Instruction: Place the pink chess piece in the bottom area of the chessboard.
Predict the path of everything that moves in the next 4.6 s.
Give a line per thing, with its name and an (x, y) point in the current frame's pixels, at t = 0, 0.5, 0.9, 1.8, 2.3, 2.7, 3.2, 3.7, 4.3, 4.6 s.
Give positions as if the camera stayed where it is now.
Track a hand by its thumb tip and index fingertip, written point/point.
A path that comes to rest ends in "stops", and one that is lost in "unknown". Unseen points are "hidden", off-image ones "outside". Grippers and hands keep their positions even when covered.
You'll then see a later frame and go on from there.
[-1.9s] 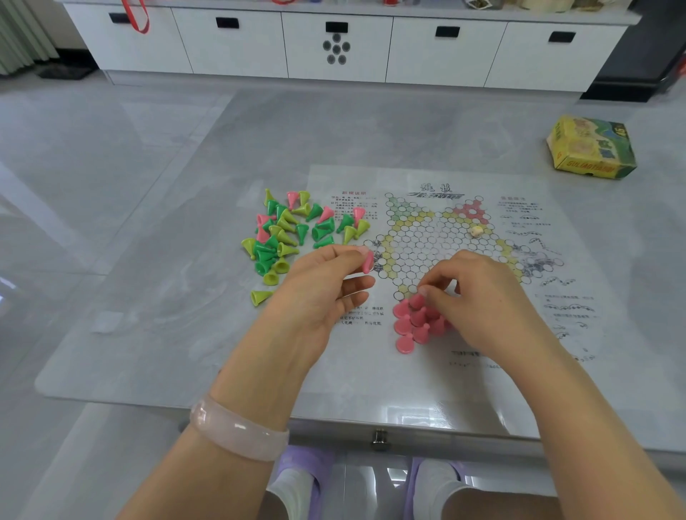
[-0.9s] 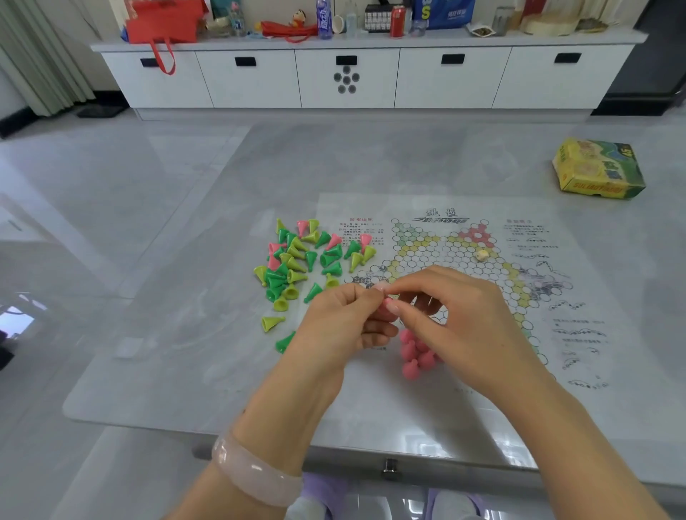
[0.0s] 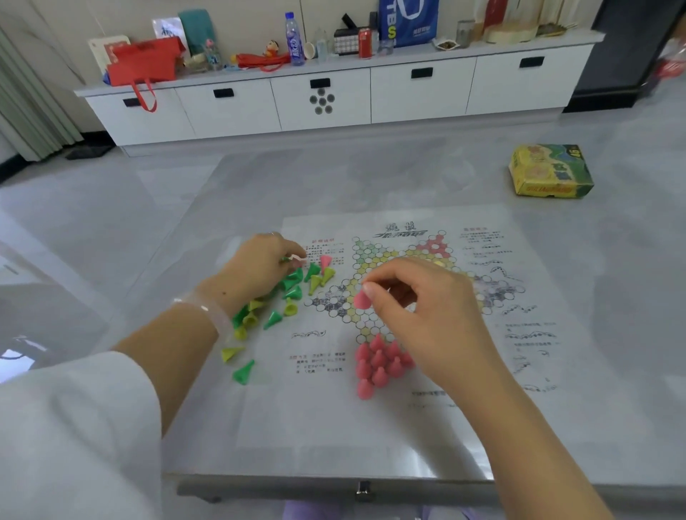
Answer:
pink cone chess piece: (362, 300) (362, 296) (359, 298) (367, 307) (359, 337) stops
pink cone chess piece: (258, 256) (258, 256) (268, 270) (292, 308) (308, 309) (302, 305) (305, 305) (327, 316) (413, 309) (427, 349)
left hand: (294, 258)/(302, 251) (245, 216)/(257, 221) (254, 245)/(250, 244) (281, 294)/(288, 310) (295, 301)/(307, 308) (289, 300)/(302, 306) (290, 301)/(302, 305) (320, 309)/(327, 320) (291, 302)/(309, 307) (272, 293)/(293, 294)
right hand: (369, 287)/(362, 297) (370, 280)/(361, 292) (364, 280)/(356, 292) (373, 306)/(361, 308) (373, 337)/(356, 340) (372, 335)/(358, 337) (370, 323)/(355, 326) (332, 305)/(319, 313) (418, 293)/(409, 309) (428, 333)/(423, 348)

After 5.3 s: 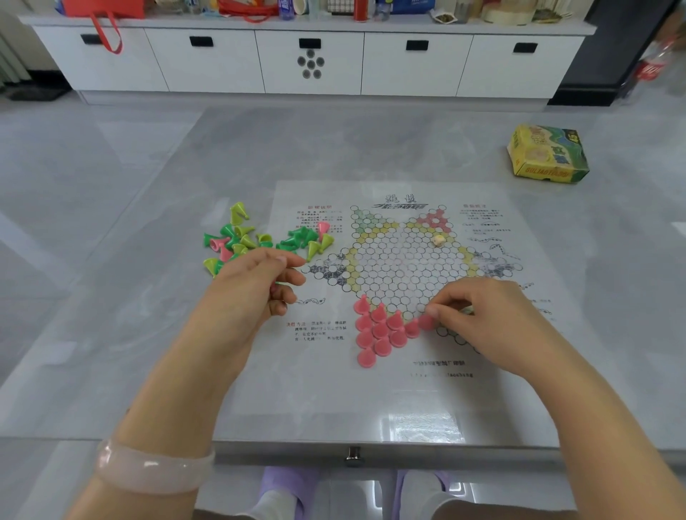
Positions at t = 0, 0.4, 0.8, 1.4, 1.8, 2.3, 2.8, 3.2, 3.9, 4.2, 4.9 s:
pink cone chess piece: hidden hidden hidden hidden (297, 301) (317, 303) (331, 305) (299, 282) hidden hidden hidden
pink cone chess piece: (218, 244) (218, 244) (219, 243) hidden hidden hidden hidden (326, 294) (328, 289) (331, 292) (354, 291)
pink cone chess piece: (225, 254) (225, 254) (225, 254) (210, 229) (342, 298) (347, 292) (388, 290) (415, 289) (409, 313) stops
left hand: (280, 260)/(304, 263) (257, 286)/(277, 292) (214, 235)/(220, 228) (221, 229)/(211, 226) (346, 298)/(346, 290) (360, 298)/(362, 291) (361, 298)/(365, 290) (330, 256)/(336, 286) (328, 248)/(333, 286) (334, 254)/(352, 289) (349, 264)/(343, 289)
right hand: (425, 303)/(421, 318) (421, 273)/(415, 287) (427, 250)/(417, 264) (423, 253)/(410, 267) (393, 258)/(379, 262) (347, 288)/(342, 290) (344, 290)/(344, 300) (419, 277)/(412, 285) (409, 302)/(403, 309) (406, 304)/(398, 309) (365, 286)/(355, 286)

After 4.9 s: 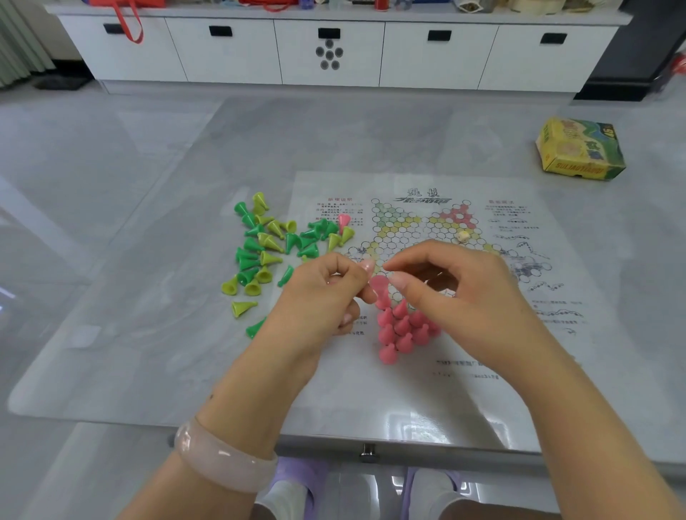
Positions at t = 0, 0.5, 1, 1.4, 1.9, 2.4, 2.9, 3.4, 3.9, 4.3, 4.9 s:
pink cone chess piece: hidden hidden hidden (327, 277) (333, 277) (341, 275) (350, 274) (357, 272) (381, 271) (437, 234) (410, 272)
pink cone chess piece: (379, 285) (369, 311) (369, 305) (376, 270) (399, 262) (415, 299) stops
pink cone chess piece: (344, 221) (344, 221) (344, 221) (344, 221) (344, 221) (344, 221) (344, 221) (344, 221) (344, 221) (340, 234) (331, 261)
left hand: (374, 257)/(368, 283) (355, 278)/(357, 280) (369, 292)/(370, 294) (367, 263)/(384, 273) (374, 263)/(376, 274) (321, 282)/(344, 266) (322, 281)/(344, 265) (356, 266)/(374, 277) (371, 253)/(393, 282) (342, 209)/(341, 205) (330, 254)/(339, 236)
right hand: (392, 280)/(383, 280) (408, 254)/(396, 256) (412, 254)/(398, 255) (390, 274)/(383, 278) (410, 251)/(399, 261) (426, 288)/(415, 296) (423, 291)/(413, 299) (390, 270)/(379, 271) (385, 260)/(383, 273) (444, 222)/(437, 230) (419, 262)/(410, 267)

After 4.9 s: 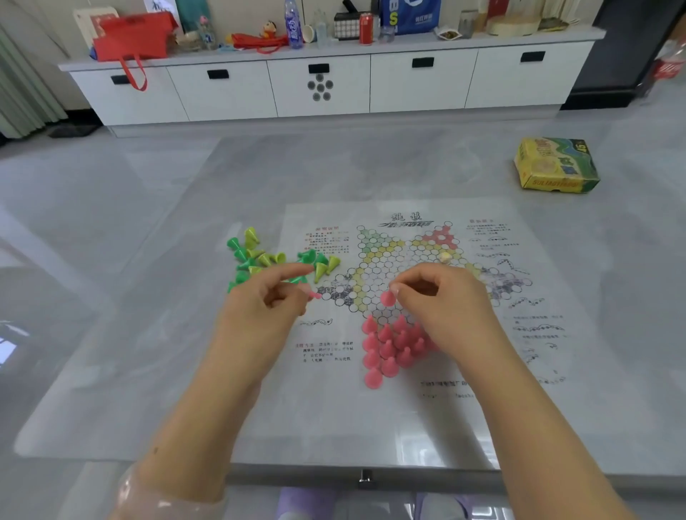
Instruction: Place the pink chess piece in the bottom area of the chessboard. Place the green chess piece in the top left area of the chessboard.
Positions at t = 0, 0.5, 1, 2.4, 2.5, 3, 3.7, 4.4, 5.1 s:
pink cone chess piece: (388, 298) (384, 316) stops
pink cone chess piece: (311, 293) (306, 291) (310, 290) (371, 260) (371, 255) (366, 301) (365, 312) stops
green cone chess piece: hidden hidden hidden hidden hidden (238, 301) (219, 286) (275, 276) (352, 262)
left hand: (310, 286)/(317, 269) (310, 295)/(295, 289) (314, 292)/(316, 286) (239, 293)/(241, 269) (238, 294)/(239, 276) (230, 302)/(241, 288) (219, 281)/(232, 277) (286, 272)/(281, 267) (339, 271)/(337, 266)
right hand: (397, 288)/(387, 293) (393, 308)/(381, 312) (390, 311)/(379, 316) (376, 243)/(364, 260) (376, 241)/(364, 258) (371, 290)/(360, 299) (368, 300)/(355, 311) (374, 229)/(355, 231) (369, 261)/(353, 253)

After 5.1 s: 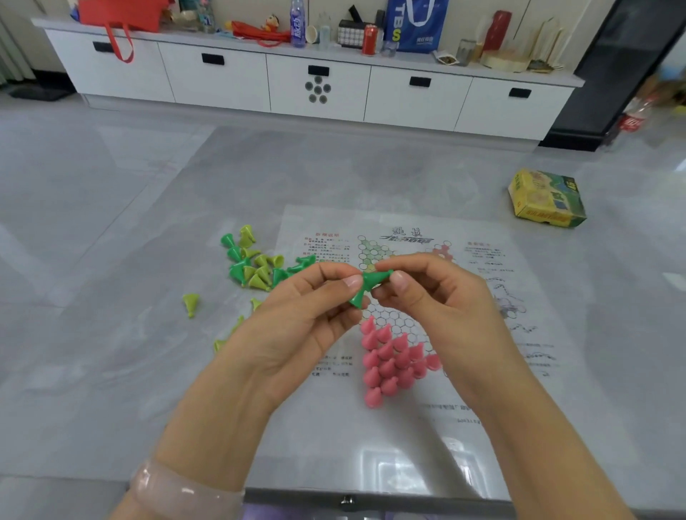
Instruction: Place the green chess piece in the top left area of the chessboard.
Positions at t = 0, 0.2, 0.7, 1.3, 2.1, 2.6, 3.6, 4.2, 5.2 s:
green cone chess piece: (375, 279) (392, 280) (444, 236) (361, 236) hidden hidden (359, 233) stops
green cone chess piece: (358, 298) (374, 300) (311, 269) (297, 261) (314, 249) (310, 249) (375, 240) (371, 242) hidden
green cone chess piece: hidden hidden (304, 284) (284, 284) (306, 281) (302, 282) (283, 248) (285, 243) (139, 238)
left hand: (361, 287)/(361, 281) (375, 287)/(377, 283) (310, 258)/(309, 259) (296, 260)/(297, 250) (310, 255)/(313, 247) (307, 253)/(308, 246) (300, 240)/(300, 249) (301, 239)/(300, 249) (160, 231)/(156, 239)
right hand: (388, 278)/(375, 268) (396, 282)/(385, 270) (450, 234)/(442, 227) (365, 227)/(361, 225) (342, 216)/(323, 227) (310, 247)/(302, 244) (380, 232)/(375, 231) (375, 233)/(373, 231) (229, 281)/(212, 253)

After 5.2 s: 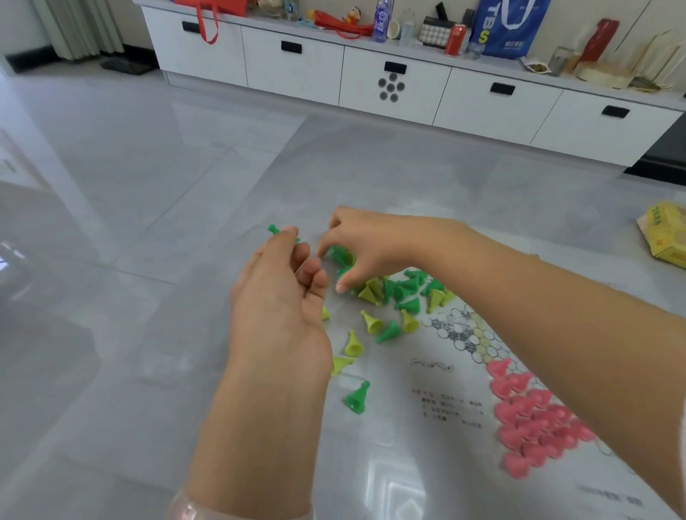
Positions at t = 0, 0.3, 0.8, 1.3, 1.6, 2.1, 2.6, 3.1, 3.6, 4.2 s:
green cone chess piece: (275, 231) (264, 231) (265, 229) (297, 276) (347, 287) (399, 297) (449, 306) (437, 299) (435, 300) hidden
green cone chess piece: (337, 253) (337, 256) (341, 259) (346, 264) (354, 264) (476, 281) (523, 243) (485, 265) (480, 267) hidden
green cone chess piece: (345, 261) (345, 261) (333, 275) (369, 279) (393, 283) (446, 290) (457, 281) (452, 270) (447, 266) (467, 280)
left hand: (296, 225)/(295, 234) (289, 225)/(287, 234) (286, 224)/(292, 229) (302, 249)/(310, 238) (339, 259)/(366, 246) (451, 274)/(467, 262) (455, 272)/(467, 262) (444, 256)/(459, 256) (438, 251)/(456, 247) (478, 277)/(469, 265)
right hand: (333, 285)/(314, 251) (341, 260)/(321, 253) (321, 287)/(314, 281) (333, 265)/(336, 278) (369, 266)/(354, 265) (449, 281)/(431, 271) (521, 236)/(518, 233) (486, 255)/(482, 250) (483, 257)/(480, 253) (490, 259)/(474, 253)

